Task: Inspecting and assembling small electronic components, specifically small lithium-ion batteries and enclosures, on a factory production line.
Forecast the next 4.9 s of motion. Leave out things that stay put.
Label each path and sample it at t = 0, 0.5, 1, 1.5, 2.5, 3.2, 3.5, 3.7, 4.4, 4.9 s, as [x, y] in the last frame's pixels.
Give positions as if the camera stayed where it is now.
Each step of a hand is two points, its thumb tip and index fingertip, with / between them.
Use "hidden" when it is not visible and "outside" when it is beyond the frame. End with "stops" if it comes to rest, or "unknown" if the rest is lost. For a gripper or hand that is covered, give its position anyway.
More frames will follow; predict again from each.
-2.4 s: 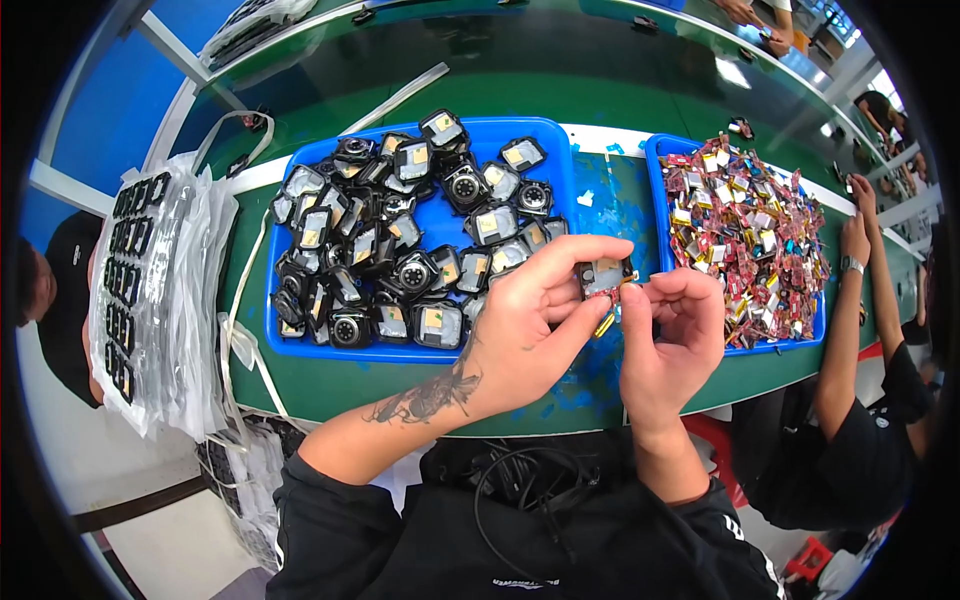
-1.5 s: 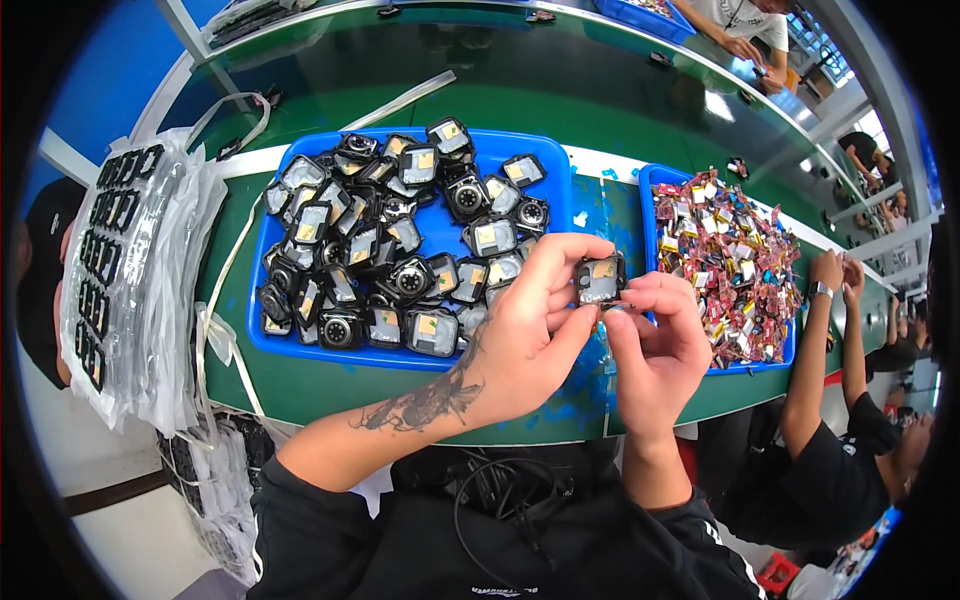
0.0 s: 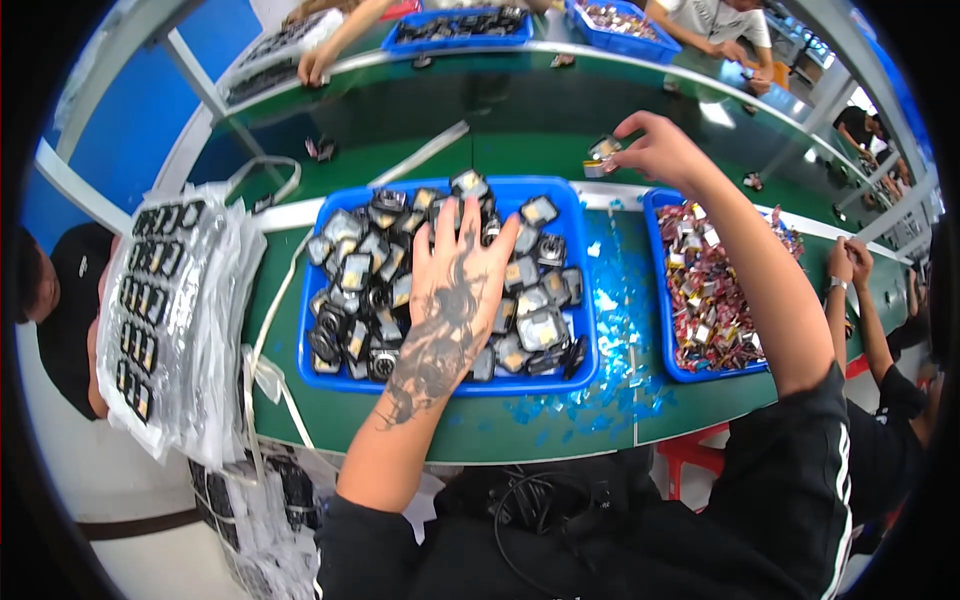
black watch case with circuit board and battery: [605, 151] [625, 156] stops
black watch case: hidden hidden [578, 280] [566, 286] [598, 311] [597, 301] [606, 289] [613, 291] [616, 291] [627, 304]
red circuit board with battery: hidden hidden hidden [752, 216] [641, 345] [630, 306] [614, 324] [618, 319] [615, 328] [619, 337]
left hand: [479, 261]/[511, 211] [515, 252]/[505, 215] [571, 289]/[571, 242] [581, 304]/[597, 282] [613, 355]/[619, 340] [599, 319]/[609, 275] [599, 321]/[599, 250] [599, 324]/[611, 269] [605, 327]/[611, 275] [607, 326]/[621, 281]
right hand: [616, 165]/[622, 142] [661, 173]/[668, 165] [699, 238]/[703, 226] [754, 221]/[752, 215] [636, 329]/[635, 343] [658, 311]/[656, 297] [625, 315]/[619, 289] [622, 314]/[625, 298] [622, 315]/[625, 305] [625, 320]/[645, 317]

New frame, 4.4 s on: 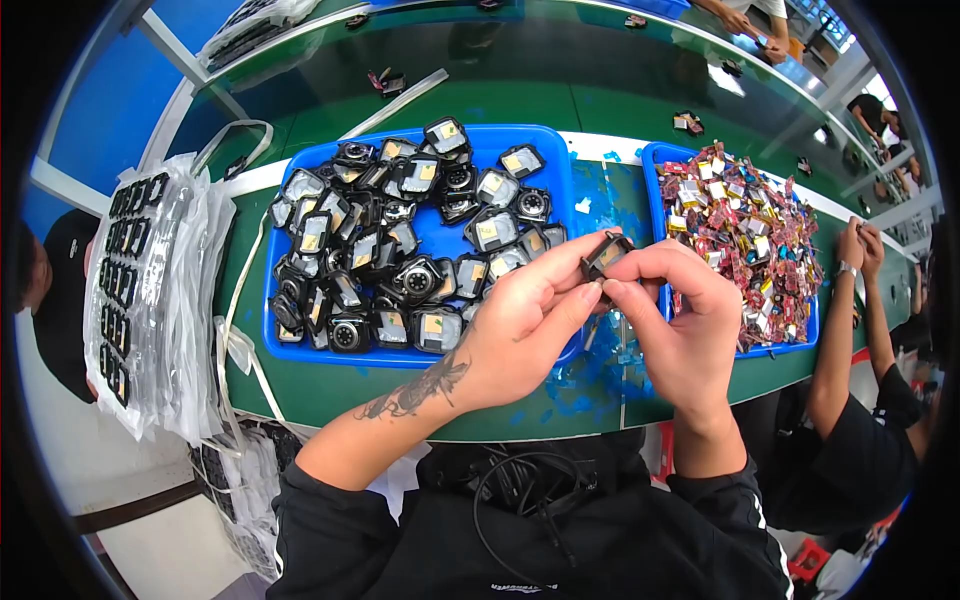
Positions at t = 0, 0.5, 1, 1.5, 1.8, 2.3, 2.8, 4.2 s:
black watch case: [606, 256] [618, 273] [604, 254] [606, 289] [600, 294] [603, 286] [607, 285] [706, 113]
red circuit board with battery: [603, 301] [607, 313] [600, 297] [625, 325] [631, 312] [616, 301] [613, 301] [693, 105]
left hand: [592, 297]/[603, 236] [595, 297]/[614, 244] [582, 272]/[605, 226] [588, 329]/[610, 308] [605, 334]/[612, 324] [598, 324]/[609, 250] [601, 315]/[601, 239] [558, 297]/[586, 290]
right hand: [613, 285]/[617, 273] [617, 290]/[641, 289] [614, 316]/[625, 290] [637, 305]/[635, 308] [639, 321]/[644, 293] [622, 307]/[649, 269] [613, 308]/[640, 257] [618, 266]/[601, 248]

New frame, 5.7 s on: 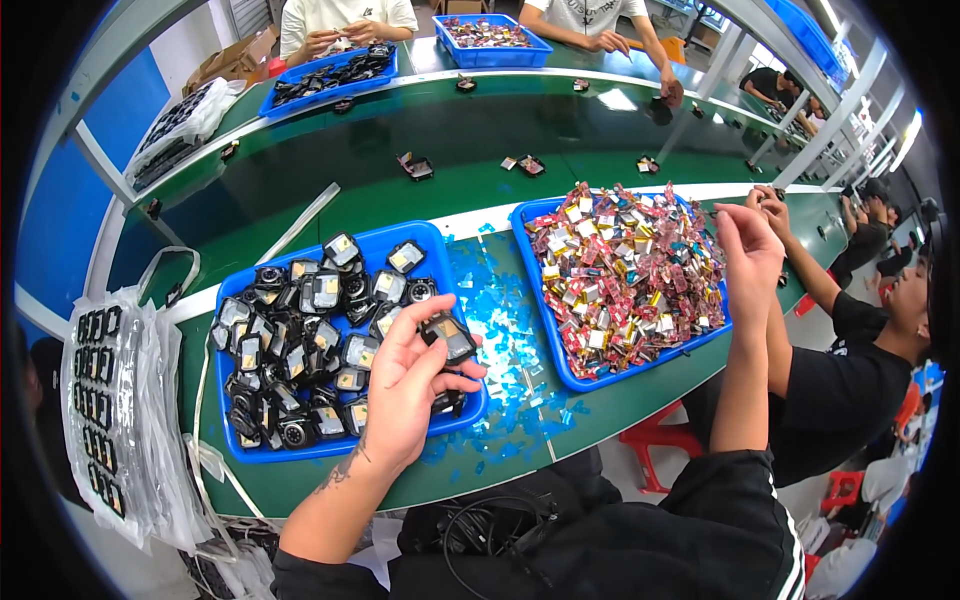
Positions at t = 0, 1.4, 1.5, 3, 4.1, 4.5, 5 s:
black watch case: [447, 337] [484, 364] [484, 360] [472, 334] [502, 336] [513, 332] [516, 340]
red circuit board with battery: [717, 219] [525, 372] [529, 373] [526, 355] [512, 364] [515, 369] [516, 376]
left hand: [445, 337]/[455, 308] [507, 393]/[501, 378] [507, 392]/[500, 377] [488, 366]/[492, 347] [496, 358]/[500, 302] [500, 365]/[506, 312] [498, 368]/[506, 315]
right hand: [720, 218]/[716, 210] [524, 344]/[522, 345] [528, 336]/[525, 331] [520, 358]/[515, 340] [529, 361]/[533, 348] [518, 355]/[519, 346] [518, 355]/[531, 354]

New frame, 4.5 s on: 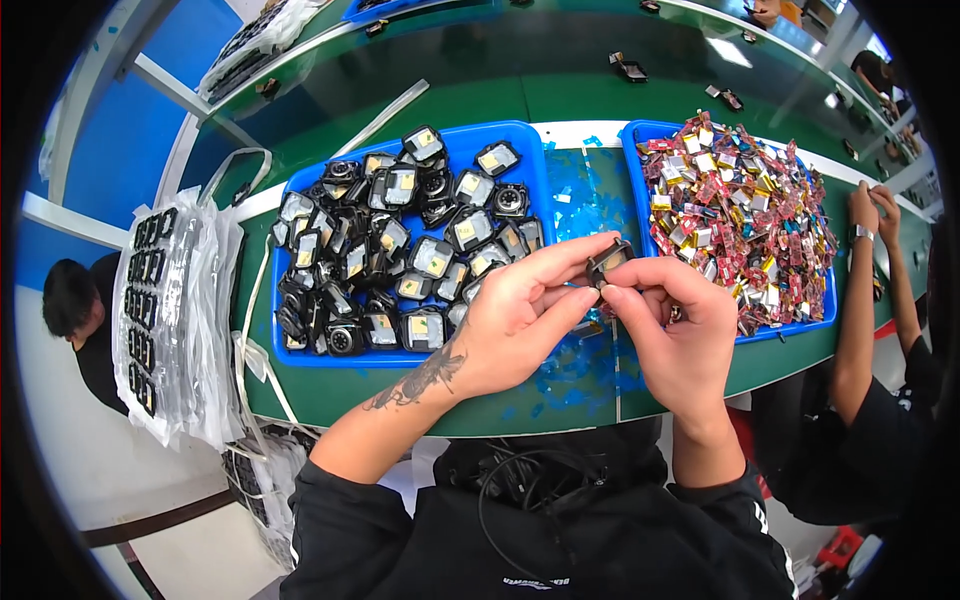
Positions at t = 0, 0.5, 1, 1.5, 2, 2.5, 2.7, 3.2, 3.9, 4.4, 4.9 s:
black watch case: [609, 264] [614, 274] [607, 259] [593, 280] [590, 284] [590, 294] [592, 289] [569, 272] [577, 84] stops
red circuit board with battery: [603, 307] [606, 314] [611, 303] [607, 325] [621, 312] [604, 309] [605, 305] [567, 292] [567, 76] stops
left hand: [588, 299]/[606, 238] [585, 302]/[606, 241] [584, 284]/[600, 221] [580, 322]/[607, 296] [587, 330]/[598, 312] [589, 323]/[608, 270] [592, 321]/[609, 263] [579, 297]/[571, 218] [450, 257]/[456, 246] [498, 231]/[487, 209] [516, 231]/[510, 210]
right hand: [611, 292]/[615, 282] [612, 292]/[627, 294] [635, 291]/[653, 265] [626, 311]/[618, 294] [625, 321]/[637, 295] [624, 316]/[649, 266] [624, 311]/[650, 261] [609, 289]/[619, 227] [604, 83]/[616, 70] [714, 125]/[718, 114] [726, 147]/[736, 146]

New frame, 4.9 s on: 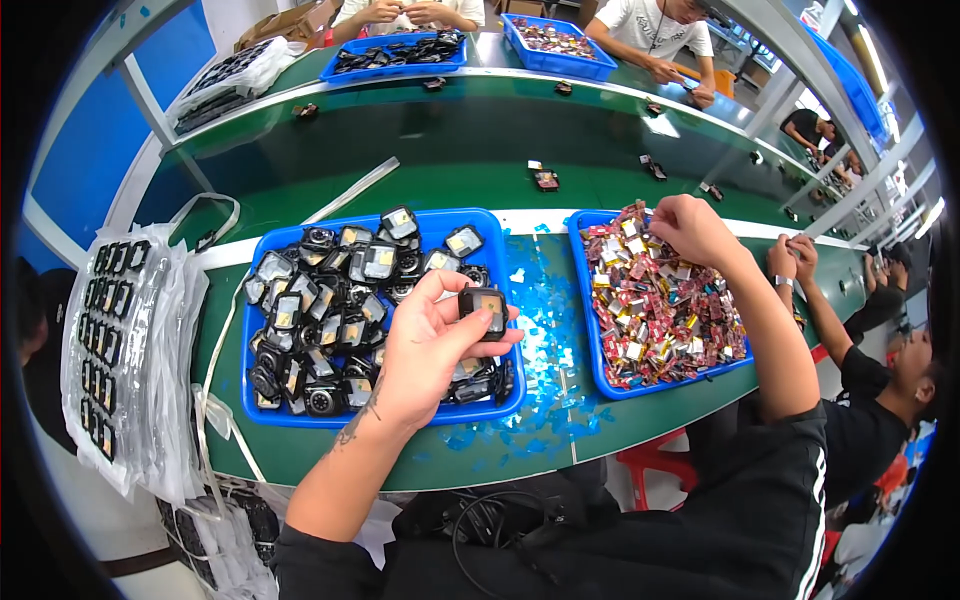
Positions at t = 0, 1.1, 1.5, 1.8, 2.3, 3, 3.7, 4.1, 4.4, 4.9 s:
black watch case: [483, 312] [487, 312] [488, 319] [489, 320] [492, 315] [491, 314] [536, 331] [525, 333] [530, 340] [519, 327]
red circuit board with battery: hidden [679, 220] [719, 225] [716, 237] [719, 242] [713, 286] [579, 372] [571, 362] [574, 375] [555, 345]
left hand: [488, 307]/[482, 289] [504, 324]/[512, 286] [507, 327]/[519, 302] [509, 332]/[518, 310] [512, 335]/[519, 315] [512, 336]/[524, 322] [564, 396]/[567, 360] [554, 380]/[550, 368] [556, 388]/[559, 373] [544, 356]/[548, 338]
right hand: [655, 227]/[664, 225] [685, 233]/[681, 211] [715, 237]/[716, 208] [718, 235]/[717, 211] [735, 235]/[731, 219] [713, 286]/[717, 282] [585, 374]/[592, 363] [582, 347]/[576, 349] [570, 349]/[573, 359] [561, 346]/[558, 328]

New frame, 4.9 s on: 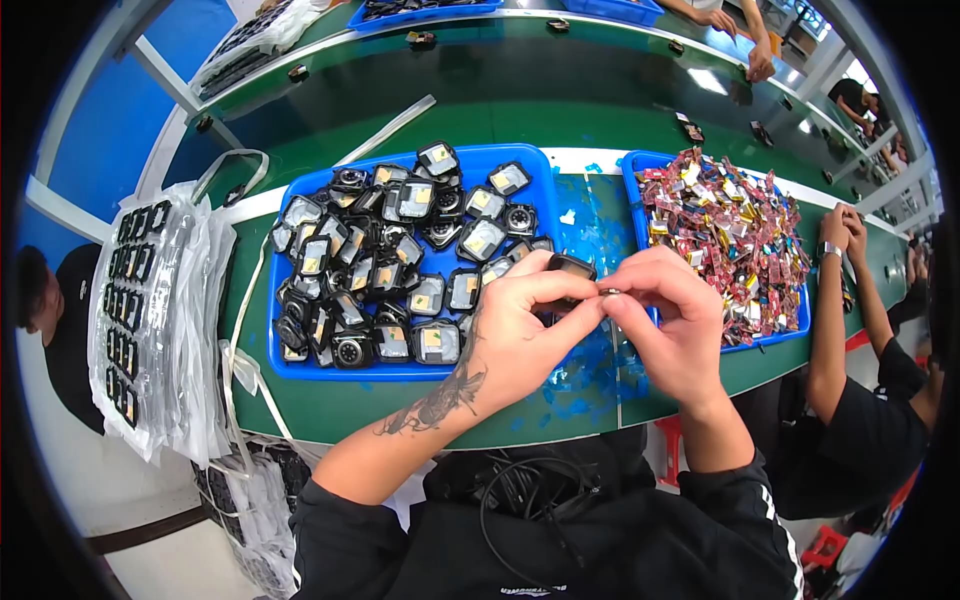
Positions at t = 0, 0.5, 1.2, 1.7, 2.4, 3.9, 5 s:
black watch case: [570, 271] [591, 259] [607, 276] [600, 259] [609, 313] [602, 304] [605, 293]
red circuit board with battery: [609, 294] [592, 296] [605, 321] [613, 308] [633, 346] [629, 323] [606, 315]
left hand: [597, 306]/[602, 286] [580, 284]/[591, 234] [584, 302]/[599, 251] [580, 302]/[615, 274] [597, 350]/[610, 338] [598, 335]/[611, 316] [594, 314]/[591, 251]
right hand: [616, 296]/[614, 275] [600, 278]/[601, 263] [602, 286]/[636, 286] [616, 320]/[630, 288] [642, 339]/[645, 333] [629, 329]/[632, 312] [609, 314]/[639, 255]

